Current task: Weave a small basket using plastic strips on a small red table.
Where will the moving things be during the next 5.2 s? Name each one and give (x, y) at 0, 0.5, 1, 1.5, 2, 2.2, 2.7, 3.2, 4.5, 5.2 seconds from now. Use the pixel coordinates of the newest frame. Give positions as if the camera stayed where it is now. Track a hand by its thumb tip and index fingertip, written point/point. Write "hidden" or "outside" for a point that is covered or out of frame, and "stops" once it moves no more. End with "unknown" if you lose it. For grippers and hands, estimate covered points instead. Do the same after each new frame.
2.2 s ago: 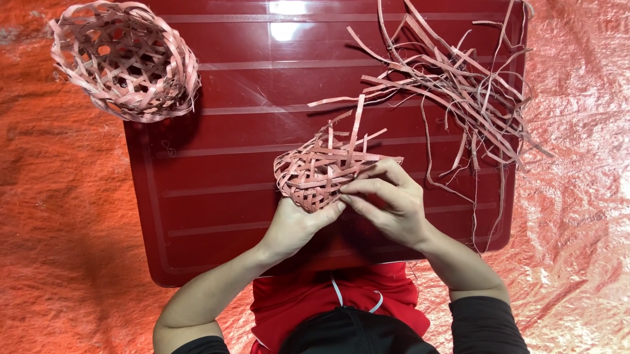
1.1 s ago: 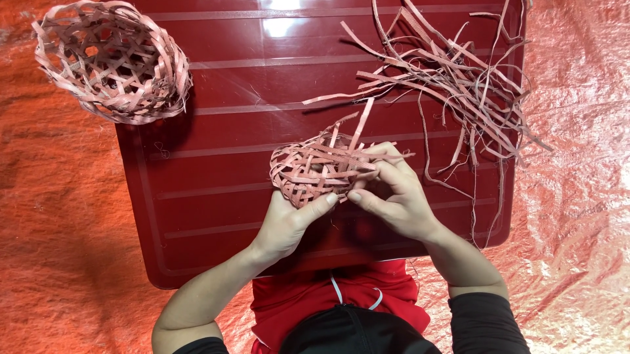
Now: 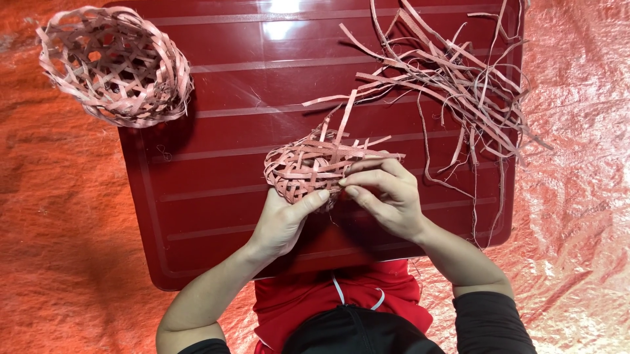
unfinished small pink woven basket: (308, 171) (312, 175) (324, 177) (327, 175) (331, 175) (345, 172) (342, 186) (339, 185) (339, 176) (333, 183)
left hand: (332, 189)/(322, 157) (334, 192)/(325, 159) (344, 189)/(339, 178) (339, 188)/(337, 166) (329, 192)/(326, 165) (326, 192)/(351, 176) (311, 210)/(315, 191) (337, 192)/(341, 177) (325, 188)/(331, 180) (329, 195)/(331, 191)
right hand: (349, 186)/(346, 182) (345, 188)/(342, 178) (348, 190)/(346, 182) (351, 189)/(350, 172) (354, 185)/(363, 177) (368, 179)/(374, 166) (354, 189)/(361, 183) (350, 193)/(353, 186) (342, 196)/(350, 189) (342, 198)/(348, 191)

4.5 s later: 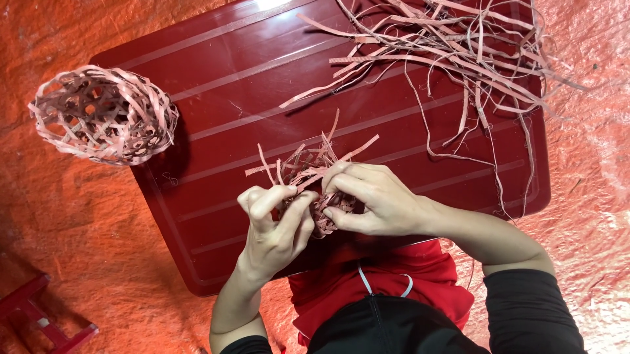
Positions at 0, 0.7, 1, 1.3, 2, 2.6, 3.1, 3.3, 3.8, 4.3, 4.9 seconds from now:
unfinished small pink woven basket: (317, 189) (313, 196) (312, 196) (310, 195) (309, 195) (307, 194) (303, 193) (293, 185) (306, 188) (308, 183) (308, 181)
left hand: (305, 203)/(309, 194) (310, 210)/(313, 204) (310, 210)/(313, 207) (309, 208)/(311, 209) (311, 203)/(315, 195) (311, 207)/(313, 199) (305, 209)/(309, 206) (302, 207)/(304, 203) (296, 204)/(307, 191) (323, 207)/(314, 196) (328, 207)/(319, 191)
right hand: (324, 209)/(331, 199) (323, 211)/(331, 202) (321, 211)/(329, 205) (321, 212)/(329, 206) (320, 203)/(316, 196) (317, 205)/(316, 203) (314, 207)/(313, 205) (317, 196)/(312, 194) (327, 193)/(324, 189) (327, 195)/(324, 192) (330, 188)/(327, 184)

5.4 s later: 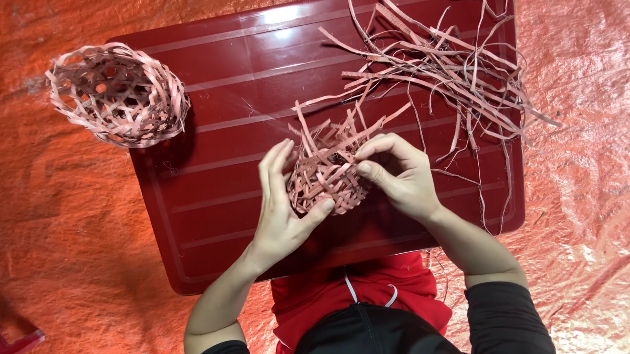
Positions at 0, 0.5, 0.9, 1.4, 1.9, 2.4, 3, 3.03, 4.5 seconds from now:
unfinished small pink woven basket: (328, 175) (321, 173) (324, 174) (326, 180) (321, 183) (323, 188) (315, 188) (315, 188) (333, 212)
left hand: (333, 202)/(293, 146) (295, 188)/(284, 130) (289, 182)/(293, 130) (302, 185)/(306, 170) (302, 187)/(304, 179) (300, 182)/(303, 178) (320, 208)/(315, 180) (320, 206)/(315, 182) (317, 224)/(315, 223)
right hand: (361, 163)/(362, 155) (384, 192)/(400, 160) (352, 177)/(346, 162) (348, 203)/(341, 192) (346, 202)/(339, 189) (351, 210)/(343, 198) (339, 219)/(329, 208) (340, 219)/(328, 208) (334, 229)/(363, 188)

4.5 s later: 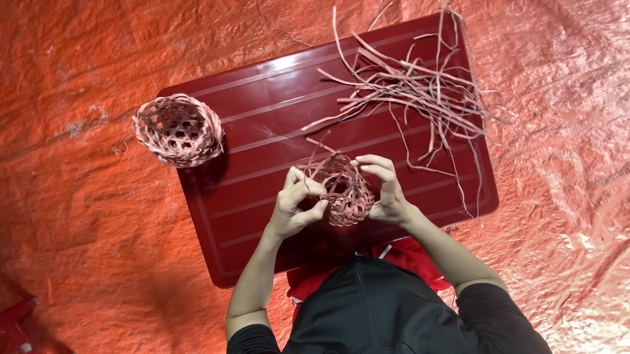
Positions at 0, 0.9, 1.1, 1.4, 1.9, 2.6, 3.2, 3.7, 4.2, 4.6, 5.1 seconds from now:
unfinished small pink woven basket: (341, 190) (339, 210) (342, 201) (340, 192) (339, 196) (338, 199) (336, 193) (337, 187) (336, 195) (327, 190) (327, 190)
left hand: (329, 200)/(327, 199) (308, 202)/(308, 201) (311, 192)/(311, 183) (340, 223)/(296, 198) (355, 223)/(320, 199) (349, 231)/(322, 205) (335, 221)/(308, 193) (340, 216)/(313, 190) (336, 217)/(330, 189) (327, 202)/(329, 191) (327, 201)/(328, 189)
right hand: (343, 206)/(363, 167) (353, 226)/(353, 183) (347, 221)/(353, 179) (343, 214)/(350, 174) (343, 222)/(351, 180) (375, 180)/(378, 169) (361, 178)/(358, 172) (348, 204)/(352, 177) (351, 193)/(353, 177) (344, 196)/(346, 181) (347, 194)/(347, 181)

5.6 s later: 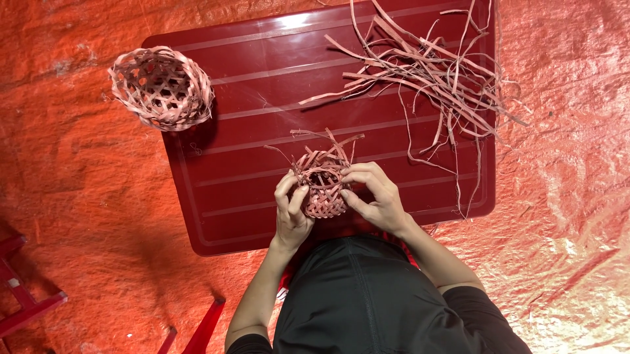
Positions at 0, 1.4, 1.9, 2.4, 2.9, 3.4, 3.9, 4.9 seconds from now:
unfinished small pink woven basket: (322, 184) (338, 185) (335, 185) (333, 180) (329, 178) (333, 175) (339, 204) (321, 185)
left hand: (317, 196)/(306, 188) (329, 218)/(325, 186) (331, 213)/(324, 187) (341, 214)/(334, 195) (336, 212)/(341, 210) (313, 224)/(310, 215) (318, 194)/(321, 169) (325, 195)/(302, 183)
right hand: (342, 189)/(342, 179) (358, 182)/(357, 174) (357, 184)/(354, 176) (352, 190)/(357, 180) (354, 196)/(355, 179) (358, 208)/(362, 187) (387, 221)/(371, 189) (346, 188)/(346, 181)

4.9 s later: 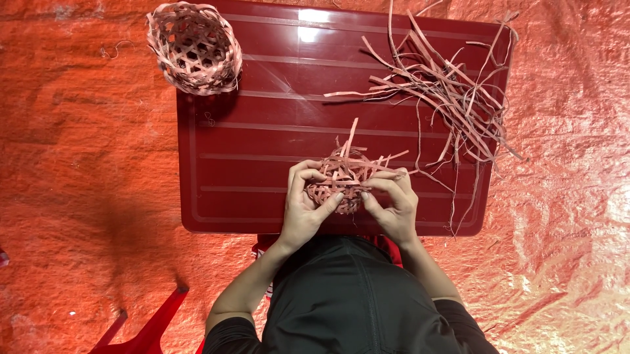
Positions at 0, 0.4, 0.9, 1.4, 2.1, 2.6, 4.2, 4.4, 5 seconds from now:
unfinished small pink woven basket: (340, 184) (344, 184) (342, 179) (341, 175) (347, 180) (337, 176) (324, 174) (319, 170) (334, 176)
long pink plastic strip: hidden hidden hidden hidden hidden hidden (431, 203) (463, 299) (397, 152)
left hand: (341, 194)/(321, 179) (347, 195)/(327, 167) (342, 190)/(327, 169) (347, 192)/(329, 171) (354, 195)/(346, 178) (346, 194)/(336, 180) (296, 171)/(291, 158) (290, 168)/(286, 152) (302, 171)/(302, 158)
right hand: (362, 191)/(364, 184) (384, 182)/(380, 182) (384, 170)/(378, 172) (356, 191)/(370, 184) (373, 174)/(368, 173) (378, 176)/(364, 177) (486, 217)/(490, 214) (609, 307)/(581, 304) (375, 183)/(369, 178)

